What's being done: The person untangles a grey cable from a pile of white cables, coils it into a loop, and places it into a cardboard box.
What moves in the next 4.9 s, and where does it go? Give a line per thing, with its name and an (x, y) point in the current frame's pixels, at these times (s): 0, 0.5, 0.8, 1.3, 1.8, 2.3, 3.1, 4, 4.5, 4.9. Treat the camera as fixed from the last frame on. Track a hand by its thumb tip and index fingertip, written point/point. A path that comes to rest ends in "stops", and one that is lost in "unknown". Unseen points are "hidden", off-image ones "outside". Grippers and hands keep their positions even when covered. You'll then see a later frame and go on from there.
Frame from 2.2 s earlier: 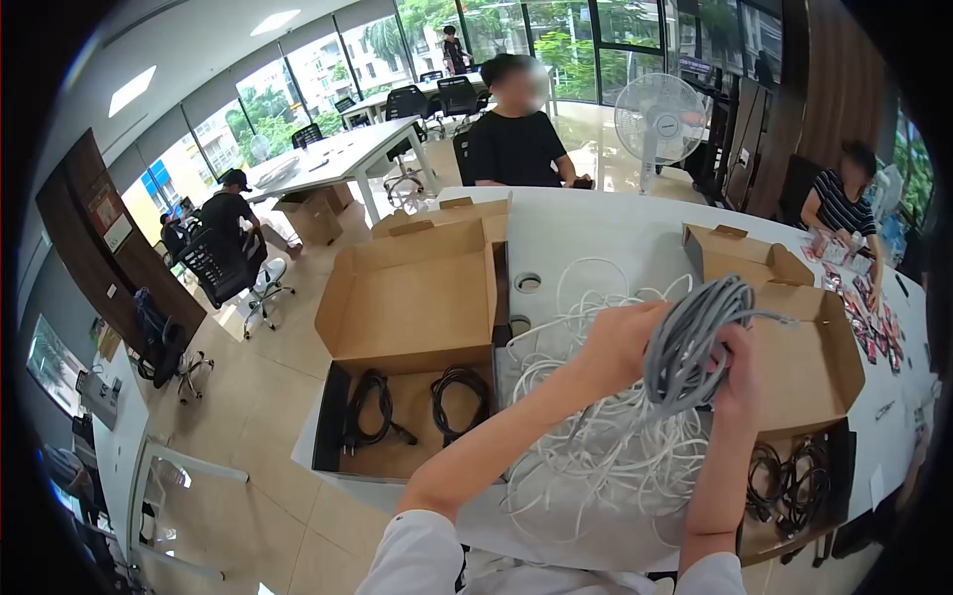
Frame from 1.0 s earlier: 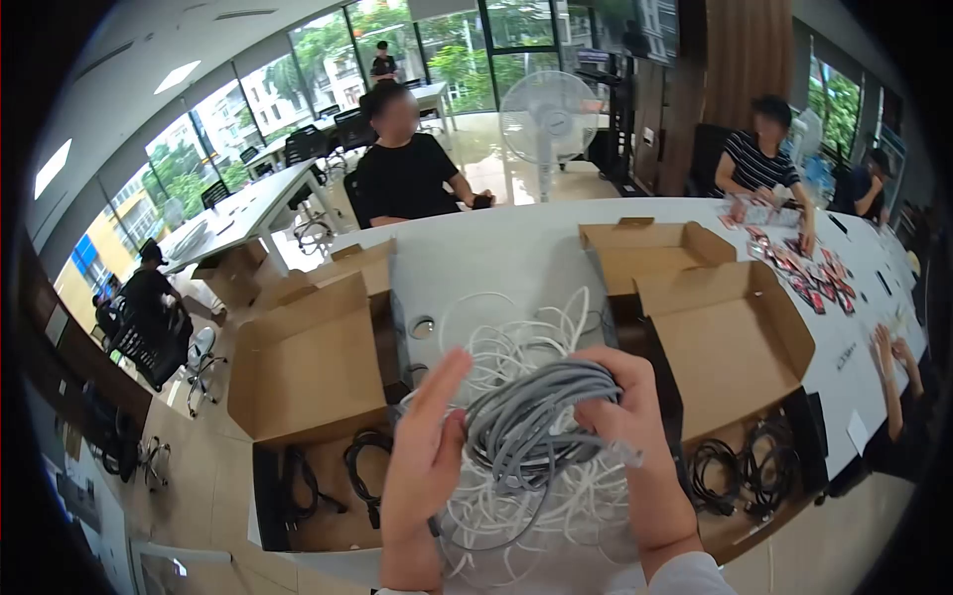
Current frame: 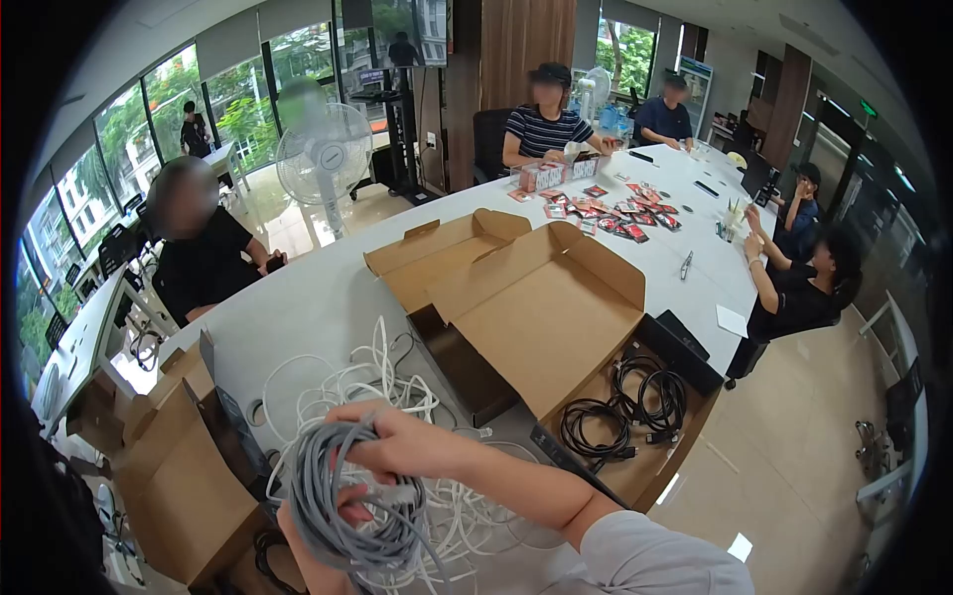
thick coil of grey cable: (354, 498) (346, 464) (349, 464) (342, 464) (339, 462) (344, 453) (343, 433) (363, 447) (408, 474) (353, 450)
left hand: (357, 504)/(342, 475) (289, 512)/(332, 470) (352, 500)/(347, 467) (359, 513)/(350, 475) (337, 499)/(336, 458) (373, 511)/(268, 437) (290, 499)/(266, 459) (132, 565)/(144, 574) (354, 457)/(362, 472) (359, 450)/(357, 429)
right hand: (344, 457)/(331, 452) (347, 423)/(339, 418) (348, 420)/(339, 416) (350, 416)/(336, 409) (349, 418)/(337, 414) (364, 405)/(348, 397) (379, 377)/(366, 365) (389, 399)/(376, 384) (371, 460)/(360, 446) (357, 417)/(344, 407)

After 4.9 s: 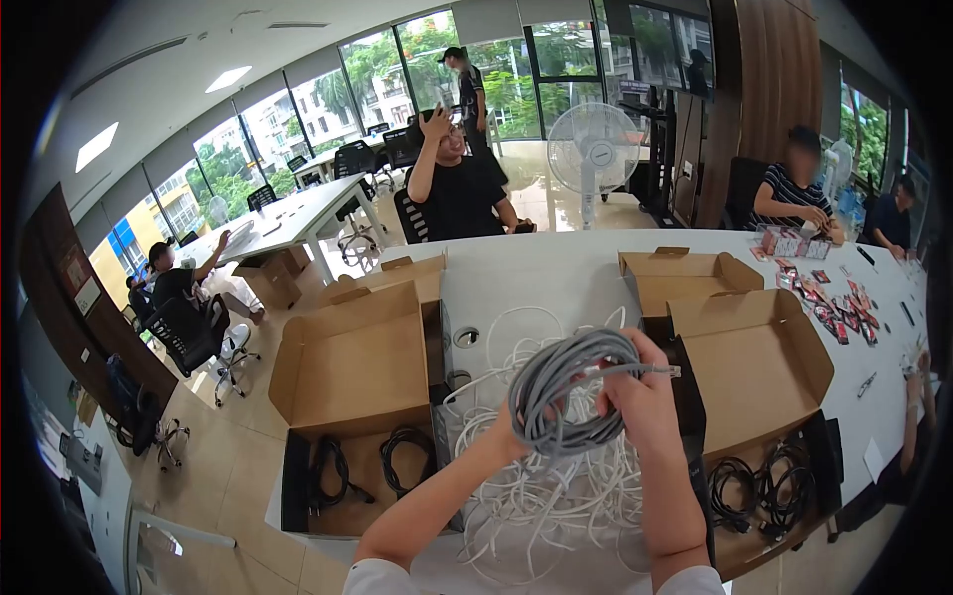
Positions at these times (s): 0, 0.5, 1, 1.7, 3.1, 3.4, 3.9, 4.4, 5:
thick coil of grey cable: (573, 391) (581, 390) (576, 354) (568, 356) (503, 432) (498, 431) (515, 405) (522, 395) (536, 384)
left hand: (570, 397)/(574, 381) (580, 404)/(561, 338) (571, 433)/(582, 408) (583, 374)/(583, 356) (491, 340)/(510, 325) (462, 330)/(482, 317) (475, 346)/(487, 341) (556, 454)/(527, 401) (536, 454)/(528, 426)
right hand: (607, 361)/(601, 349) (602, 362)/(597, 347) (601, 337)/(592, 333) (599, 349)/(588, 337) (532, 399)/(529, 402) (525, 399)/(518, 392) (545, 377)/(535, 377) (562, 366)/(550, 369) (568, 359)/(561, 359)

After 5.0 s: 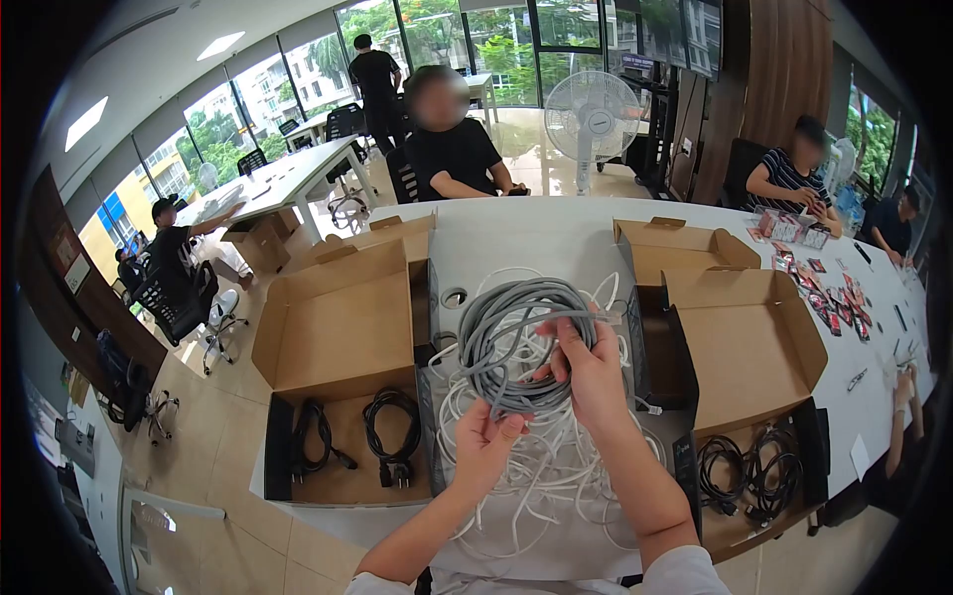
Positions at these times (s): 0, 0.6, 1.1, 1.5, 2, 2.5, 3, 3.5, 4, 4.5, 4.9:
thick coil of grey cable: (526, 345) (513, 364) (497, 368) (499, 375) (501, 373) (504, 378) (550, 337) (538, 319) (488, 327) (518, 364) (515, 366)
left hand: (523, 420)/(515, 390) (531, 427)/(521, 388) (510, 441)/(509, 402) (527, 459)/(534, 411) (535, 442)/(515, 430) (534, 448)/(507, 374) (559, 446)/(557, 381) (527, 395)/(524, 346) (406, 347)/(452, 333) (446, 350)/(480, 361) (447, 353)/(473, 361)
right hand: (560, 319)/(553, 319) (550, 334)/(539, 339) (539, 337)/(524, 340) (532, 340)/(520, 341) (531, 345)/(521, 342) (542, 356)/(539, 333) (595, 307)/(580, 305) (550, 332)/(539, 344) (582, 331)/(527, 312) (542, 351)/(528, 350) (538, 346)/(541, 361)

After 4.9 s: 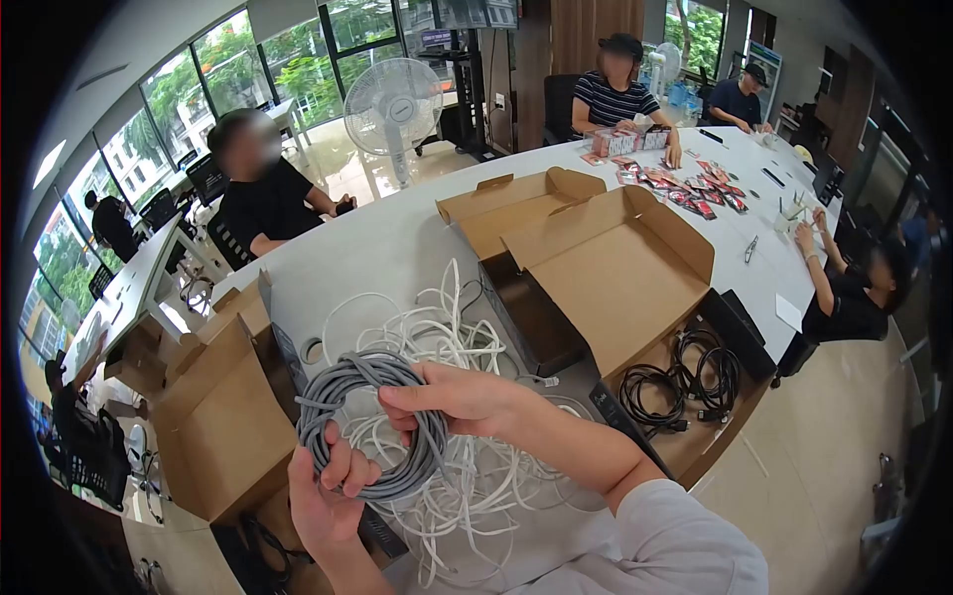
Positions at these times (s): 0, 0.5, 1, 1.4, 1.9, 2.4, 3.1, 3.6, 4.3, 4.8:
thick coil of grey cable: (372, 425) (366, 440) (368, 448) (365, 444) (383, 482) (380, 471) (318, 476) (311, 469) (342, 447) (357, 449)
left hand: (303, 443)/(331, 439) (354, 459)/(353, 449) (358, 471)/(356, 452) (360, 472)/(355, 457) (362, 503)/(362, 485) (344, 479)/(350, 484) (277, 478)/(281, 505) (269, 494)/(269, 475) (353, 480)/(346, 467) (377, 486)/(369, 473)
right hand: (382, 397)/(396, 407) (390, 431)/(372, 414) (396, 446)/(395, 426) (389, 444)/(374, 419) (400, 453)/(364, 431) (385, 433)/(377, 366) (416, 442)/(406, 435) (373, 425)/(355, 418) (385, 466)/(348, 419) (366, 467)/(347, 422)

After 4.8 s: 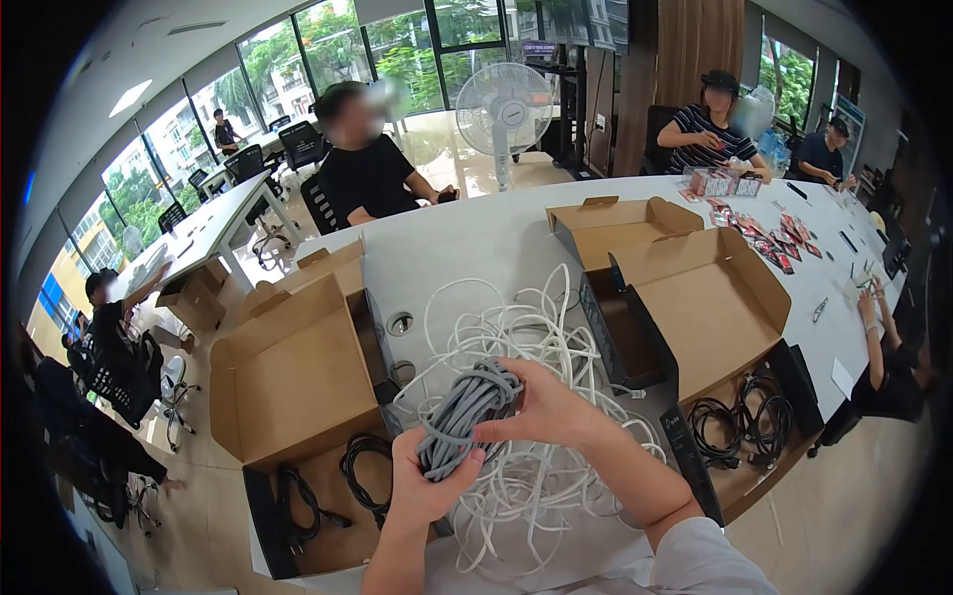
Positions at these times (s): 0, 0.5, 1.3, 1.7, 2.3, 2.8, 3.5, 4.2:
thick coil of grey cable: (469, 418) (471, 415) (446, 411) (456, 435) (658, 443) (579, 480) (437, 565) (418, 430)
left hand: (481, 457)/(474, 444) (483, 449)/(474, 440) (410, 408)/(409, 408) (421, 465)/(433, 460) (392, 492)/(446, 444) (387, 584)/(373, 527) (352, 562)/(409, 544) (326, 442)/(366, 416)
right hand: (476, 437)/(464, 390) (475, 433)/(466, 385) (488, 446)/(460, 392) (519, 453)/(483, 410) (691, 457)/(684, 425) (618, 499)/(612, 463) (489, 581)/(466, 532) (669, 345)/(674, 333)

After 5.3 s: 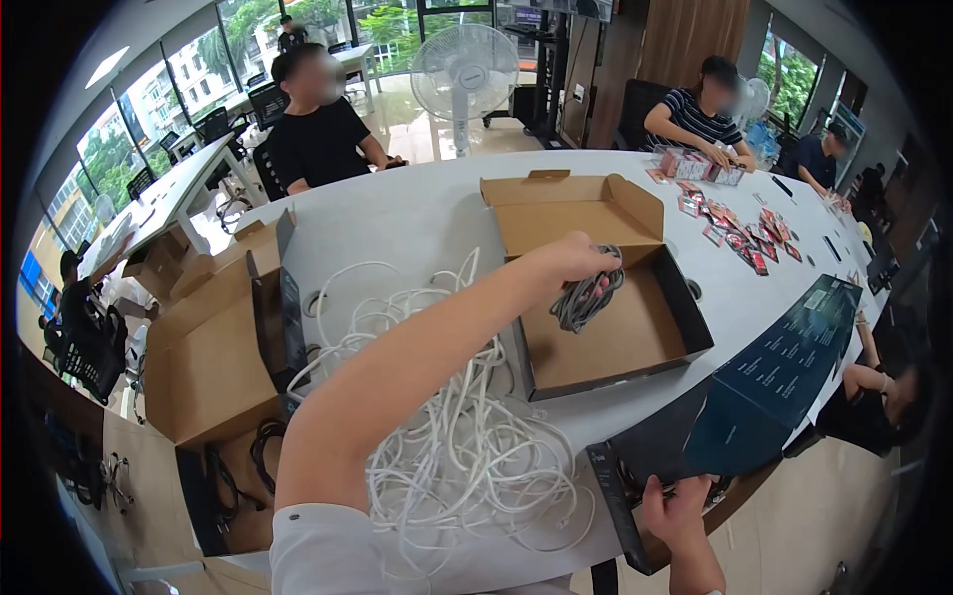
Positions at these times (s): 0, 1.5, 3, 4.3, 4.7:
thick coil of grey cable: (590, 289) (631, 293) hidden hidden hidden
cardboard box with black cables: (722, 439) (708, 417) (621, 522) stops
short loosely looped grey cable: hidden hidden (457, 286) (295, 166) (243, 234)
left hand: (619, 259)/(612, 273) (636, 351)/(647, 328) (253, 506)/(253, 457) (265, 407)/(259, 349) (241, 317)/(241, 229)
right hand: (660, 481)/(660, 456) (656, 467)/(659, 457) (471, 296)/(486, 286) (365, 102)/(358, 105) (296, 92)/(292, 97)

